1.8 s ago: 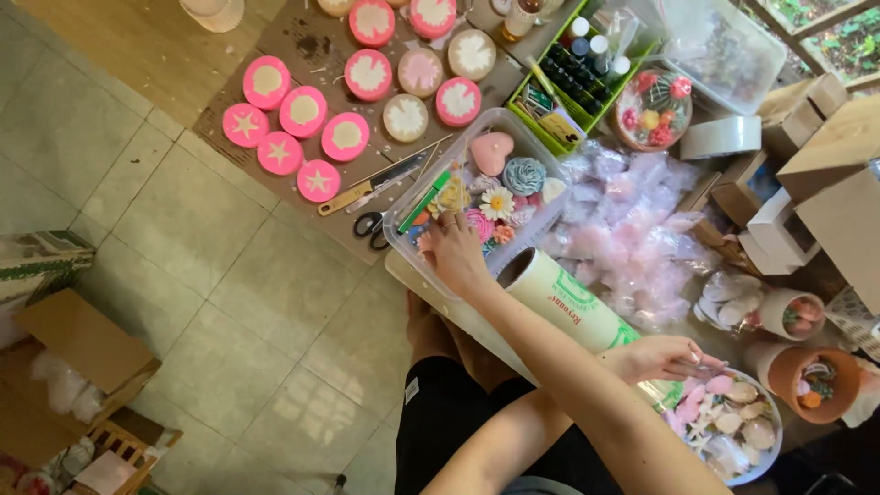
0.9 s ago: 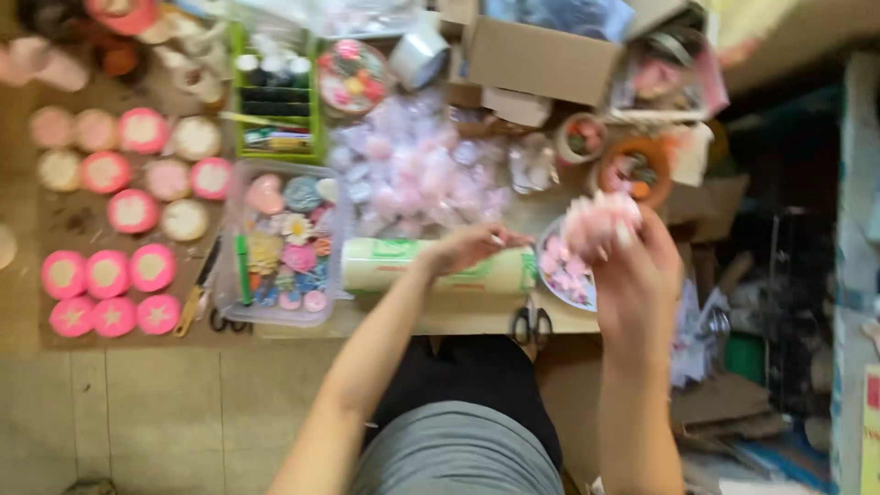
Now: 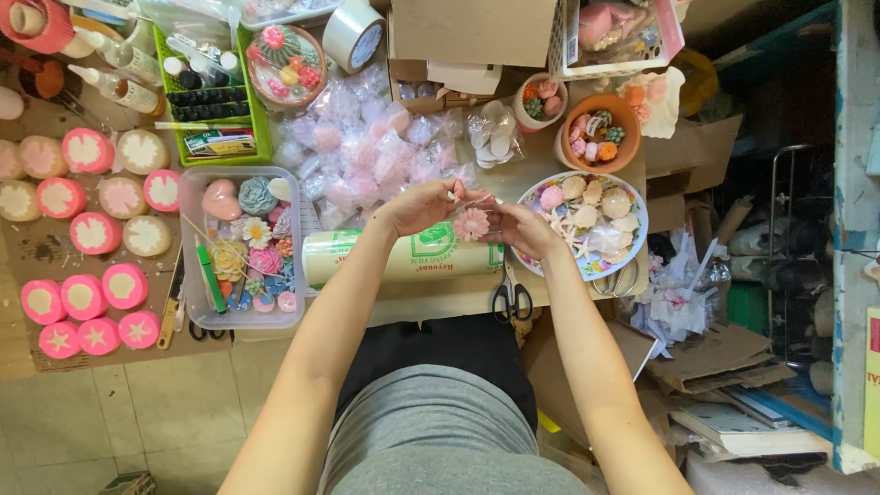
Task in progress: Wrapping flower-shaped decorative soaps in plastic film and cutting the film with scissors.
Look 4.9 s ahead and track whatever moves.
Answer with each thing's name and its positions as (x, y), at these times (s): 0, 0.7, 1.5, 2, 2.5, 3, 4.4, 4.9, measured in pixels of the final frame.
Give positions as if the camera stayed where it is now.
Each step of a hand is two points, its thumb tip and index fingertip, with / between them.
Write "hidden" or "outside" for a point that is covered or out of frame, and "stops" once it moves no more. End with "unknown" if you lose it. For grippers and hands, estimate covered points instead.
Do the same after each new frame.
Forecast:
left hand: (458, 189)/(456, 198) (446, 194)/(455, 199) (472, 209)/(472, 216) (479, 193)/(473, 197) (474, 195)/(471, 197) (464, 208)/(467, 211) (458, 206)/(454, 207) (457, 228)/(470, 225)
right hand: (497, 201)/(474, 205) (483, 231)/(498, 204) (479, 236)/(499, 183) (476, 240)/(488, 183) (477, 237)/(478, 193) (474, 234)/(468, 214) stops

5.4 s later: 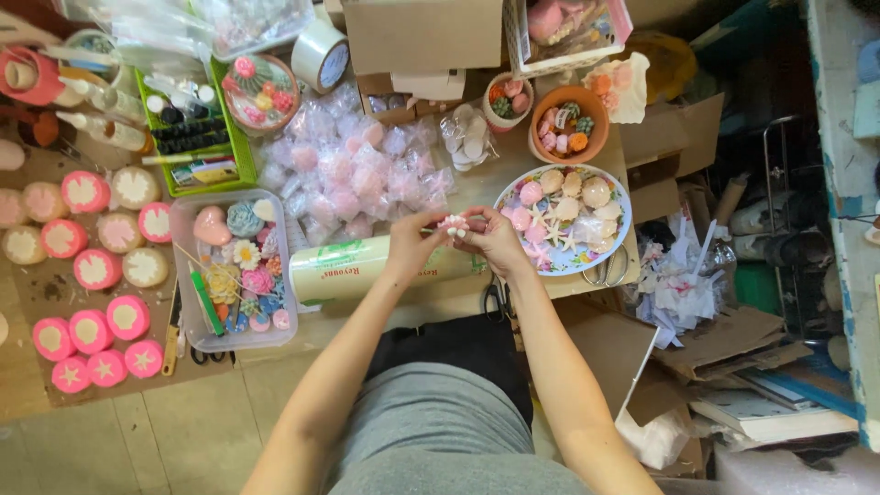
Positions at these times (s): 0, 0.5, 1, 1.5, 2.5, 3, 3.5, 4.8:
pink daisy-shaped soap: (454, 226) (452, 230) (454, 224) (455, 226) (455, 204) (458, 221) (453, 239) (471, 313)
black-handled scissors: (495, 294) (495, 294) (507, 311) (521, 295) (460, 301) (510, 308) (479, 429) (479, 429)
left hand: (448, 229)/(447, 215) (452, 224)/(450, 221) (454, 221)/(456, 220) (455, 222)/(459, 219) (453, 199)/(455, 199) (442, 216)/(445, 213) (432, 229)/(448, 220) (456, 293)/(475, 297)
right hand: (460, 230)/(460, 216) (490, 245)/(502, 239) (514, 332)/(527, 319) (549, 299)/(561, 274) (490, 304)/(496, 287) (512, 307)/(528, 299) (509, 269)/(495, 257) (481, 322)/(492, 311)

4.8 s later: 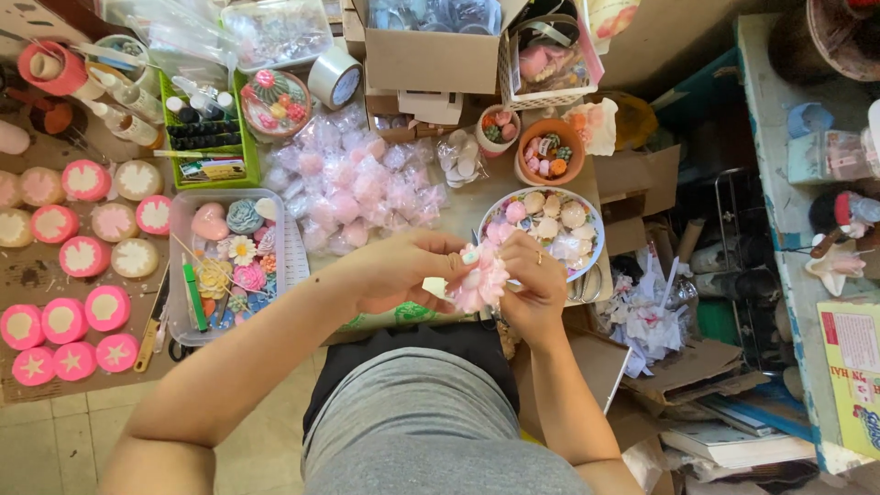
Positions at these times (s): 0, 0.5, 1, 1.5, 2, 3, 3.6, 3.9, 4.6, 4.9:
pink daisy-shaped soap: (480, 276) (471, 287) (465, 271) (468, 282) (489, 277) (481, 307) (492, 295) (488, 305) (480, 306) (479, 305)
left hand: (469, 255)/(482, 265) (468, 269)/(474, 281) (458, 268)/(461, 258) (463, 282)/(468, 271) (483, 286)/(490, 268) (475, 315)/(495, 292) (474, 308)/(486, 280) (477, 320)/(491, 290) (468, 319)/(481, 293) (468, 321)/(482, 294)
right hand: (489, 285)/(499, 274) (502, 287)/(514, 275) (479, 294)/(504, 289) (532, 267)/(545, 268) (481, 269)/(502, 260) (472, 290)/(464, 300) (516, 317)/(528, 288) (514, 317)/(521, 303) (545, 312)/(530, 272) (505, 313)/(508, 304)

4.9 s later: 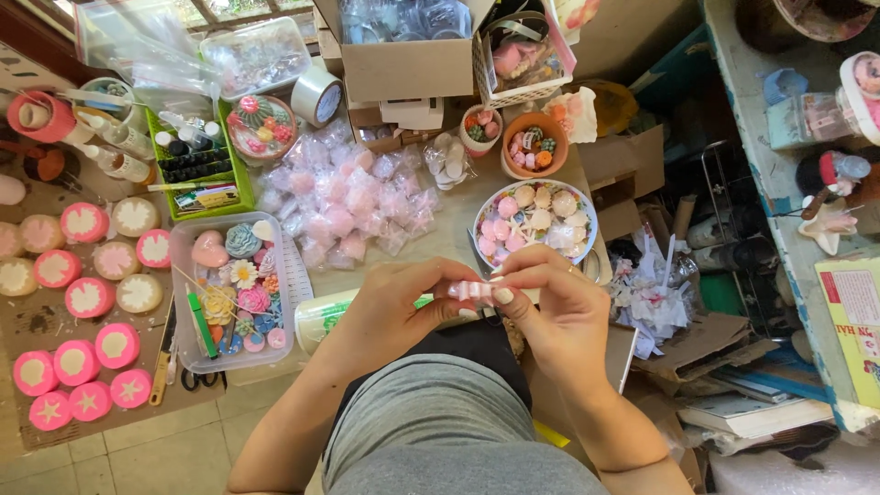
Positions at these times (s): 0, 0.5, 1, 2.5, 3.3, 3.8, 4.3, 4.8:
pink daisy-shaped soap: (472, 292) (491, 299) (494, 291) (480, 273) (462, 236) (459, 277) (269, 373) (269, 324)
plastic film roll with green print: (390, 313) (390, 313) (390, 313) (390, 313) (390, 313) (390, 313) (390, 313) (361, 295)
scrap of clear plastic film: hidden (499, 272) hidden (527, 276) (697, 284) hidden hidden hidden
left hand: (462, 308)/(473, 281) (481, 311)/(485, 283) (482, 295)/(491, 270) (466, 257)/(488, 242) (436, 196)/(508, 205) (441, 243)/(492, 230) (253, 354)/(266, 337) (255, 309)/(277, 290)
right hand: (496, 296)/(499, 288) (505, 250)/(510, 256) (509, 264)/(501, 268) (553, 264)/(548, 253) (722, 285)/(724, 282) (801, 282)/(808, 280) unknown

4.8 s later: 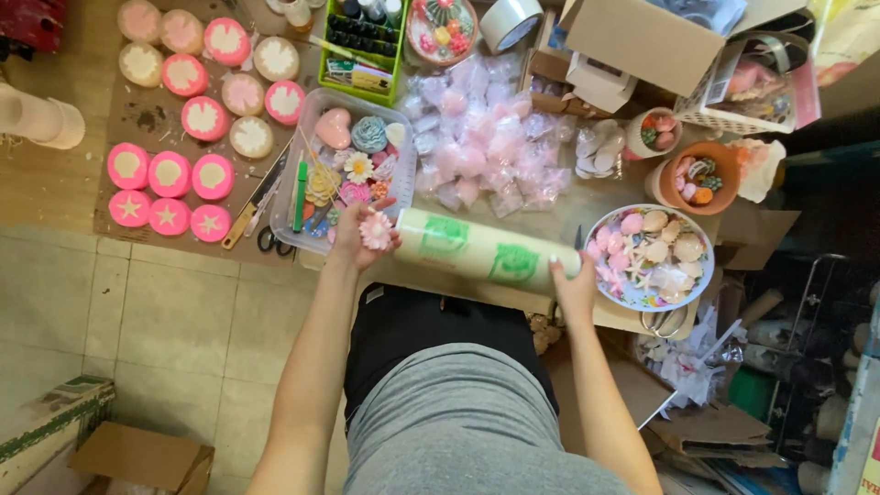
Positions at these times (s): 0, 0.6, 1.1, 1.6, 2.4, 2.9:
pink daisy-shaped soap: (375, 231) (381, 229) (378, 229) (363, 222) (385, 196) (428, 207)
left hand: (371, 211)/(393, 201) (372, 209)/(397, 191) (368, 208)/(395, 191) (355, 201)/(374, 204) (388, 188)/(392, 185) (421, 193)/(430, 196)
right hand: (553, 261)/(576, 249) (428, 231)/(429, 212) (413, 221)/(418, 210) (421, 207)/(424, 205) (423, 260)/(411, 256) (424, 288)/(413, 283)

